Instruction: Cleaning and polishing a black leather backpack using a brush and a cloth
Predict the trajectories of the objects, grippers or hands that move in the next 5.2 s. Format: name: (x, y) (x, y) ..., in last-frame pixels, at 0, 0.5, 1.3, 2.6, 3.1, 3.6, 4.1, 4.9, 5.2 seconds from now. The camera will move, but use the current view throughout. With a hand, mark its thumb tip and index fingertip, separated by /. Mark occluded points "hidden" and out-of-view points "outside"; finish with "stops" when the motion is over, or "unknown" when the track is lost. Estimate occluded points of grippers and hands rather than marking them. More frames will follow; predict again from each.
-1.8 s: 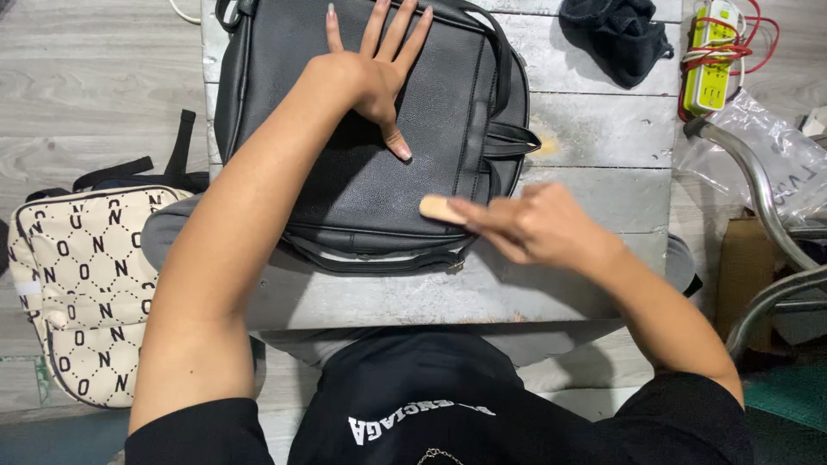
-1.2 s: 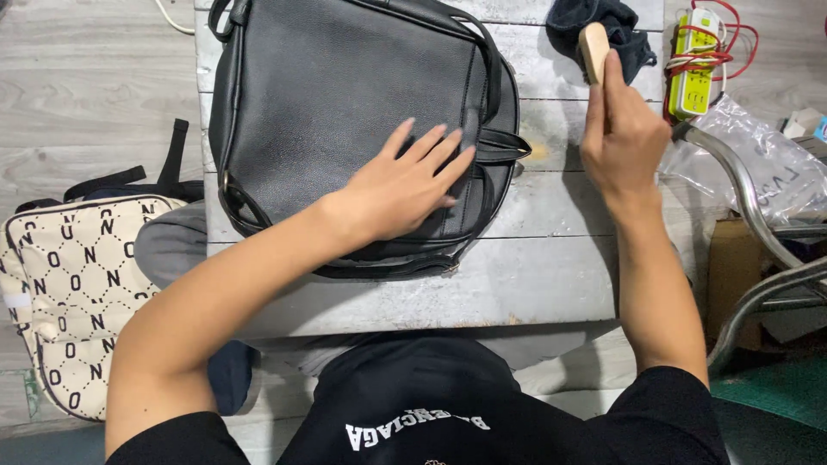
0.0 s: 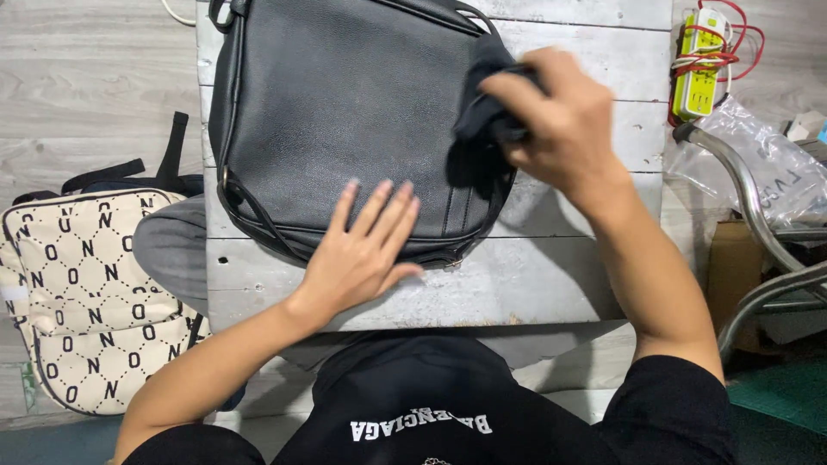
dark cloth: (494, 110) (445, 226) (443, 164) (416, 163) (409, 227) (402, 231) (398, 69) (373, 96) (412, 221)
left hand: (430, 274)/(419, 201) (415, 248)/(406, 191) (419, 256)/(405, 193) (418, 253)/(404, 193) (393, 254)/(368, 175) (393, 263)/(363, 170) (423, 252)/(362, 171) (424, 259)/(378, 178) (429, 259)/(374, 191)
right hand: (497, 109)/(488, 80) (479, 230)/(452, 212) (480, 171)/(459, 150) (465, 180)/(441, 159) (456, 257)/(422, 245) (431, 247)/(405, 220) (453, 65)/(427, 45) (428, 115)/(398, 104) (449, 233)/(407, 213)

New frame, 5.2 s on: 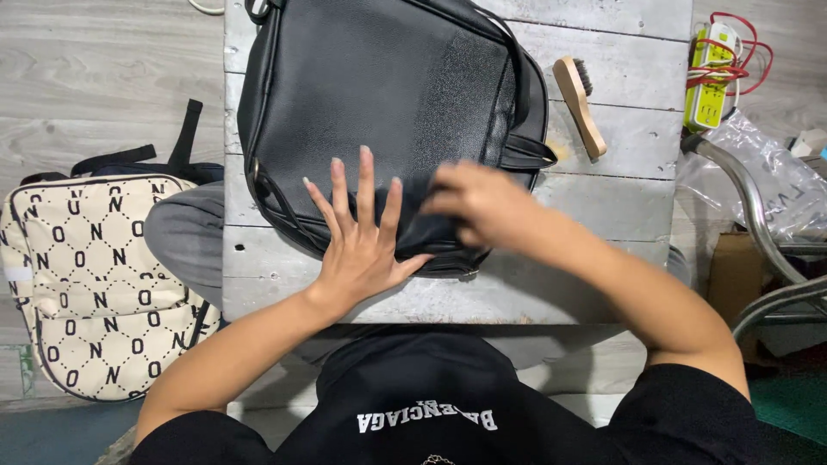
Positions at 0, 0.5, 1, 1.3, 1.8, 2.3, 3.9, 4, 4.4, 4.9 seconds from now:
black leather backpack: (388, 123) (388, 123) (388, 123) (388, 123) (388, 123) (388, 123) hidden (362, 29) (376, 63) (388, 91)
wooden-handled brush: (580, 107) (580, 107) (580, 107) (580, 107) (580, 107) (580, 107) (582, 99) (581, 98) (615, 71) (581, 87)
dark cloth: (429, 217) (350, 224) (343, 135) (307, 112) (249, 184) hidden (649, 53) stops
left hand: (443, 255)/(397, 184) (446, 283)/(480, 286) (435, 261)/(461, 243) (436, 260)/(461, 247) (442, 267)/(458, 255) (443, 318)/(454, 228) unknown
right hand: (465, 230)/(425, 209) (384, 227)/(365, 216) (386, 147)/(354, 134) (332, 90)/(301, 92) (311, 202)/(270, 194) unknown

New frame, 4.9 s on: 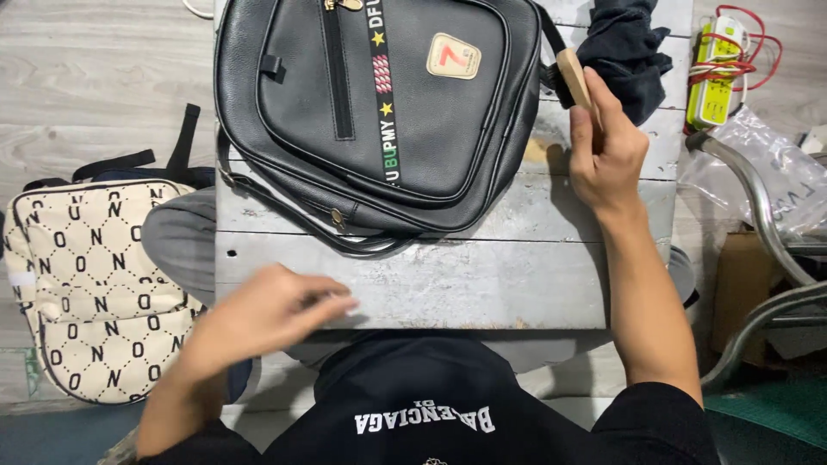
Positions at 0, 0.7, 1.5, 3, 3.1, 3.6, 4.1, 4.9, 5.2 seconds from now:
black leather backpack: (380, 97) (441, 126) (430, 115) (420, 102) stops
wooden-handled brush: (578, 90) (614, 87) (528, 129) (533, 141) (514, 155) (509, 153) (503, 162) (496, 181) (499, 173)
left hand: (352, 309)/(353, 303) (356, 151)/(269, 128) (471, 216)/(477, 126) (445, 198)/(430, 98) (447, 198)/(431, 97) (447, 198)/(433, 97) stops
right hand: (580, 110)/(590, 75) (611, 106)/(625, 70) (532, 146)/(535, 113) (553, 159)/(541, 126) (540, 167)/(511, 144) (528, 172)/(510, 151) (518, 177)/(501, 147) (502, 192)/(475, 156) (493, 185)/(490, 151)

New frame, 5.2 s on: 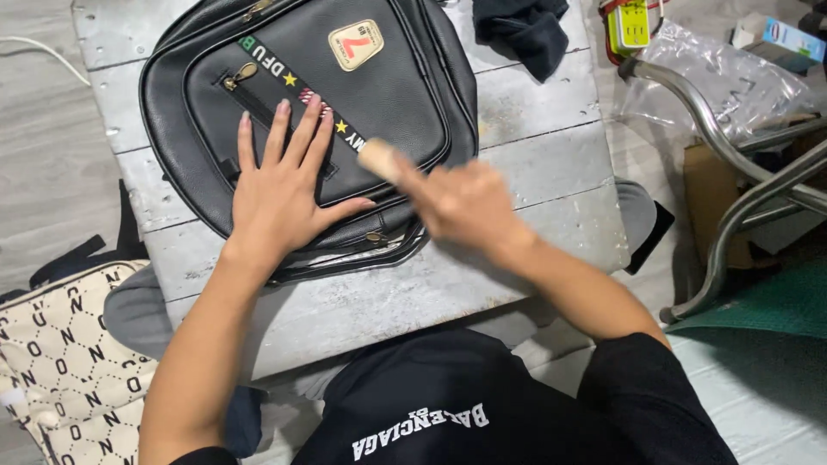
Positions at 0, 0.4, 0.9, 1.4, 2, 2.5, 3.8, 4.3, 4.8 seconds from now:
black leather backpack: (314, 116) (314, 116) (314, 116) (314, 116) (314, 116) (314, 116) (326, 114) (326, 115) (335, 122)
wooden-handled brush: (397, 173) (405, 148) (430, 113) (384, 199) (396, 171) (406, 156) (399, 180) (428, 118) (391, 181)
left hand: (372, 204)/(328, 111) (370, 206)/(326, 112) (369, 207)/(323, 113) (368, 208)/(324, 113) (368, 210)/(323, 115) (369, 211)/(328, 119) (158, 95)/(134, 59) (171, 98)/(138, 108) (180, 131)/(160, 149)
right hand: (411, 180)/(392, 150) (422, 146)/(380, 142) (448, 123)/(430, 92) (406, 204)/(378, 186) (412, 180)/(392, 150) (426, 166)/(434, 158) (423, 184)/(398, 173) (441, 131)/(428, 103) (407, 184)/(393, 176)

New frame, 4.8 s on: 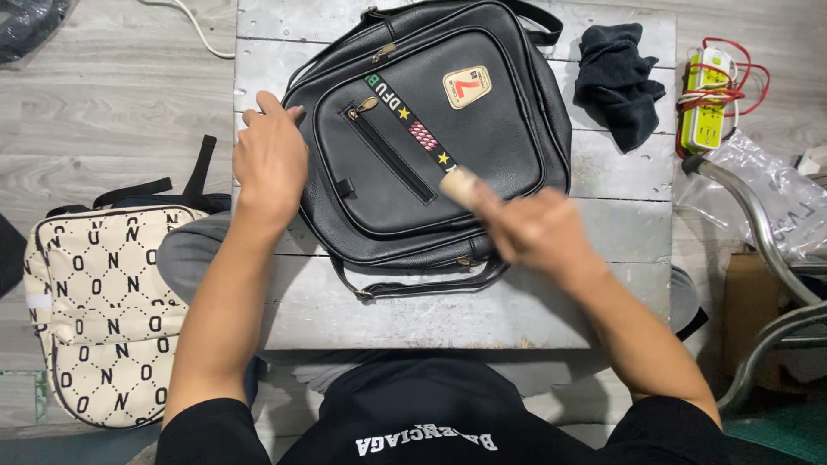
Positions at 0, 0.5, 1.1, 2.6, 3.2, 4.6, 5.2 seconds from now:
black leather backpack: (424, 136) (423, 138) (441, 138) (448, 139) (450, 139) stops
wooden-handled brush: (476, 199) (438, 235) (516, 149) (462, 148) (404, 125) (387, 150) (408, 222)
left hand: (297, 107)/(274, 117) (335, 86)/(303, 62) (345, 111)/(350, 83) (338, 111)/(354, 94) (320, 102)/(334, 68) (322, 121)/(355, 90) (323, 125)/(354, 89)
right hand: (489, 206)/(478, 195) (451, 246)/(435, 223) (517, 160)/(519, 138) (468, 160)/(466, 126) (431, 142)/(402, 113) (396, 168)/(383, 128) (417, 243)/(409, 204)

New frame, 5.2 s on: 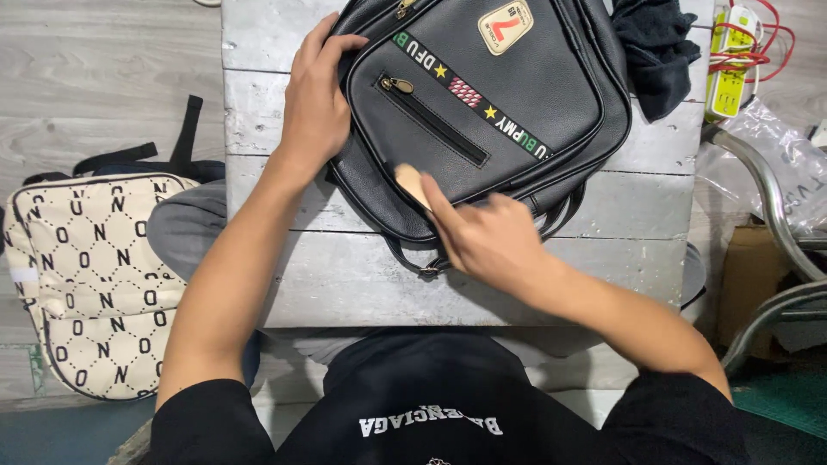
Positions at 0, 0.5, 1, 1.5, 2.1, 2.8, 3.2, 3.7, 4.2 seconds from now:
wooden-handled brush: (424, 196) (480, 158) (456, 89) (417, 63) (520, 122) (432, 97) (414, 84) (389, 92) (425, 131)
left hand: (329, 84)/(363, 43) (327, 84)/(364, 43) (329, 89)/(364, 42) (328, 85)/(360, 40) (334, 80)/(360, 39) (335, 76)/(359, 38) (338, 78)/(361, 40) (321, 86)/(348, 24) (317, 79)/(345, 22)
right hand: (432, 218)/(425, 176) (484, 173)/(481, 135) (468, 116)/(463, 66) (421, 83)/(420, 40) (518, 144)/(511, 111) (444, 118)/(431, 76) (428, 104)/(415, 67) (402, 118)/(395, 74) (439, 152)/(427, 111)

